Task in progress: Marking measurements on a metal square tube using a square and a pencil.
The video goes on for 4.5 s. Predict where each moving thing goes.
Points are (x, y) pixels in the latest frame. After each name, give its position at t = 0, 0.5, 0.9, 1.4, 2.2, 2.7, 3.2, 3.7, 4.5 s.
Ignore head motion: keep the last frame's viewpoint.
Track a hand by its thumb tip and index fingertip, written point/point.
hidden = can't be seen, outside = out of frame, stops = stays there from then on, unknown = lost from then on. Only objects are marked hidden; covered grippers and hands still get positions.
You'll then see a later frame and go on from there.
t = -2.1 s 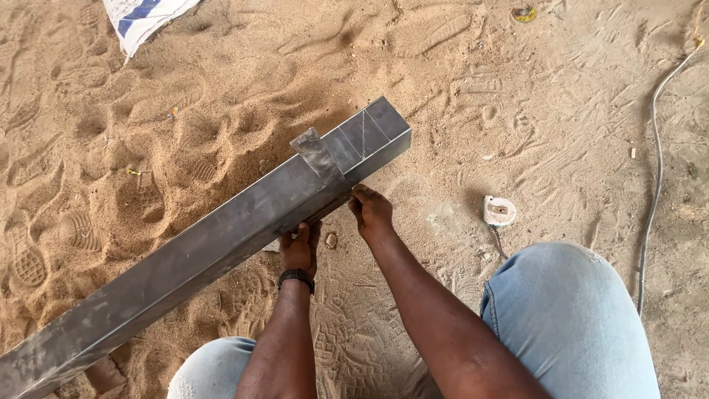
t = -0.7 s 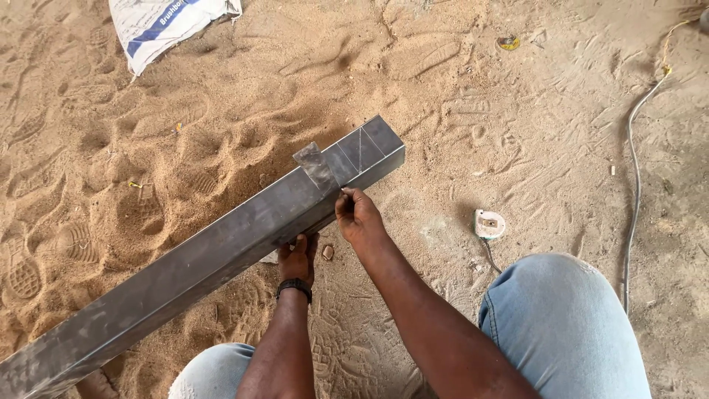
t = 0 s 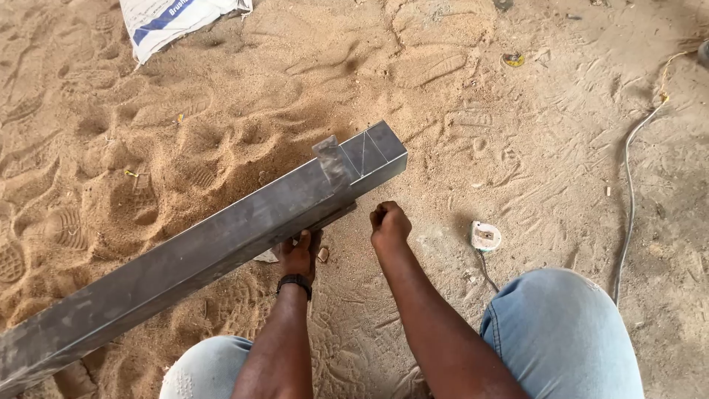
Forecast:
right hand: (384, 203)/(384, 204) (380, 205)/(380, 205) (376, 204)/(376, 202) (372, 205)/(372, 201) (370, 196)/(368, 195) (369, 196)/(366, 195) (367, 188)/(365, 190) (365, 178)/(365, 183) (369, 194)/(366, 193)

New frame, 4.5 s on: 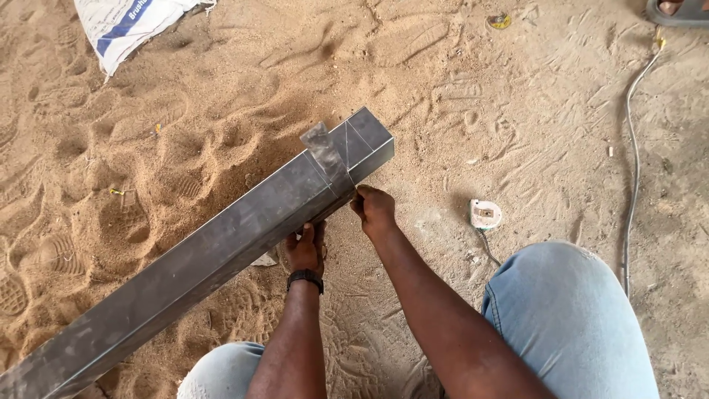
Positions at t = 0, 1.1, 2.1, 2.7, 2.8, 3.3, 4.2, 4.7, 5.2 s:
long grey square metal tube: (208, 255) (208, 255) (208, 255) (208, 255) (208, 255) (189, 252) (216, 260) (199, 280) (226, 243)
steel try square: (337, 174) (350, 158) (552, 89) (530, 111) (524, 106) (556, 94) (521, 121) (503, 135) (503, 135)
left hand: (309, 225)/(298, 217) (305, 227)/(296, 217) (409, 212)/(397, 196) (304, 229)/(252, 173) (290, 242)/(247, 174) (293, 215)/(259, 159) (246, 261)/(235, 242) (281, 236)/(277, 215) (284, 214)/(283, 187)
right hand: (359, 187)/(356, 187) (382, 174)/(379, 177) (570, 113)/(562, 108) (590, 93)/(591, 95) (580, 92)/(582, 94) (535, 118)/(537, 122) (223, 130)/(232, 133) (456, 50)/(458, 62) (530, 81)/(528, 91)

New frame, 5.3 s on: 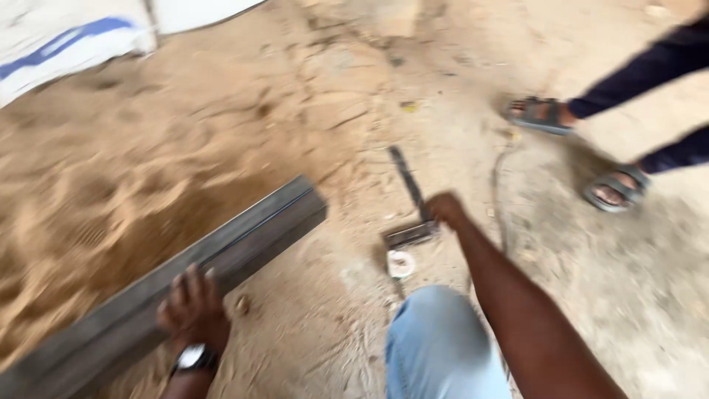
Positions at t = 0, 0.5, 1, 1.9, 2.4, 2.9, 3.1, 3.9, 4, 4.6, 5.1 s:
steel try square: (417, 205) (417, 207) (419, 200) (291, 204) stops
small white chalk pencil: hidden hidden hidden hidden (343, 191) (343, 183) (342, 181) (338, 189) (337, 188) (307, 192) hidden
left hand: (214, 302)/(208, 274) (275, 325)/(225, 281) (272, 338)/(216, 282) (296, 269)/(276, 244) (292, 274)/(276, 249) stops
right hand: (424, 207)/(425, 209) (407, 231)/(439, 226) (423, 209)/(433, 207) (321, 220)/(323, 222) (345, 188)/(350, 190) (350, 186)/(346, 185) (351, 190)/(347, 181) (345, 194)/(340, 189) (345, 193)/(340, 189) (309, 192)/(308, 190) (296, 191)/(297, 185)

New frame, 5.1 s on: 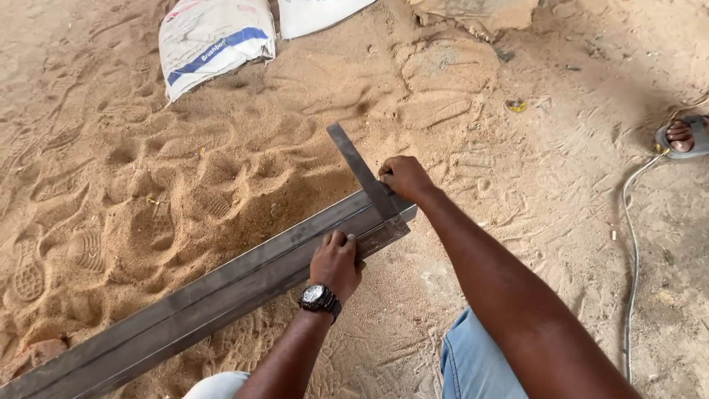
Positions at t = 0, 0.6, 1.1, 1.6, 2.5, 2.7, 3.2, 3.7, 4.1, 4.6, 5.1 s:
steel try square: (377, 195) (377, 195) (376, 200) (379, 197) (378, 196) (378, 196) (349, 217) (331, 235) stops
small white chalk pencil: hidden hidden (402, 214) (383, 180) (387, 190) (403, 210) (401, 139) (403, 167) stops
left hand: (362, 263)/(351, 236) (362, 264)/(351, 235) (361, 264)/(350, 243) (364, 262)/(353, 239) (363, 260)/(352, 235) (361, 260)/(351, 239) (326, 279)/(319, 262) (308, 302)/(295, 277) (310, 303)/(297, 278) (316, 302)/(303, 278) (307, 303)/(296, 279)
right hand: (380, 180)/(382, 175) (390, 180)/(382, 179) (408, 208)/(402, 209) (385, 180)/(387, 181) (391, 187)/(389, 189) (407, 202)/(402, 206) (410, 143)/(409, 141) (402, 166)/(403, 167) (410, 168)/(410, 169) stops

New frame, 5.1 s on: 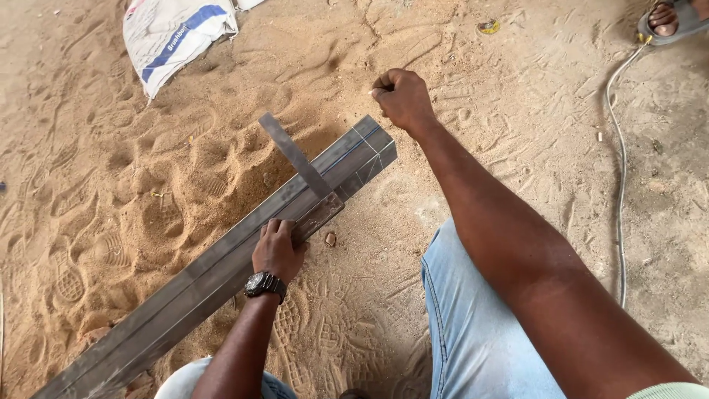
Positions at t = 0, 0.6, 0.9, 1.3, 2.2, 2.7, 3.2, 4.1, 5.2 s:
small white chalk pencil: (372, 92) (366, 101) (365, 102) (356, 108) (312, 156) (329, 169) (344, 185) (314, 156) hidden
right hand: (374, 91)/(376, 93) (369, 98)/(370, 100) (366, 99)/(369, 99) (356, 108)/(359, 108) (316, 151)/(314, 156) (331, 164)/(332, 168) (348, 177)/(343, 181) (316, 151)/(315, 154) (395, 88)/(392, 81)

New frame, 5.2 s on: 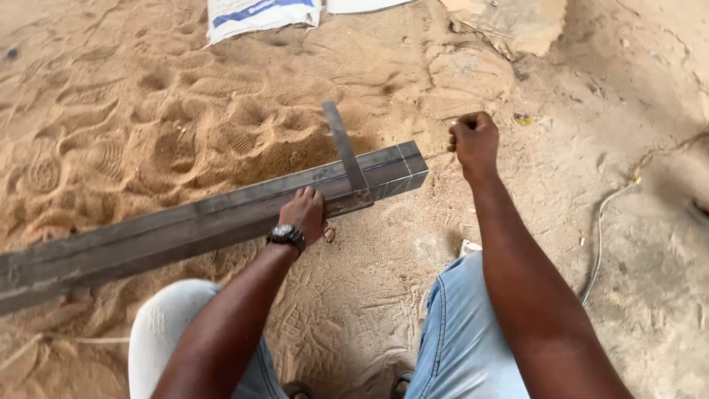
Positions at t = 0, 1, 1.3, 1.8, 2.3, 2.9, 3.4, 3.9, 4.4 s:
steel try square: (353, 175) (355, 110) (383, 92) (361, 167) (364, 173) (369, 169) stops
small white chalk pencil: hidden hidden hidden hidden hidden (409, 138) (403, 143) (379, 151) (371, 154)
left hand: (323, 217)/(316, 202) (339, 183)/(326, 162) (359, 169)/(342, 140) (335, 217)/(323, 194) (338, 221)/(330, 202) (347, 222)/(339, 199) stops
right hand: (456, 126)/(456, 120) (413, 146)/(417, 147) (404, 135)/(397, 142) (401, 155)/(401, 154) (416, 140)/(413, 135) (412, 141)/(411, 136) (407, 144)/(405, 143) (382, 154)/(382, 151) (370, 153)/(372, 152)

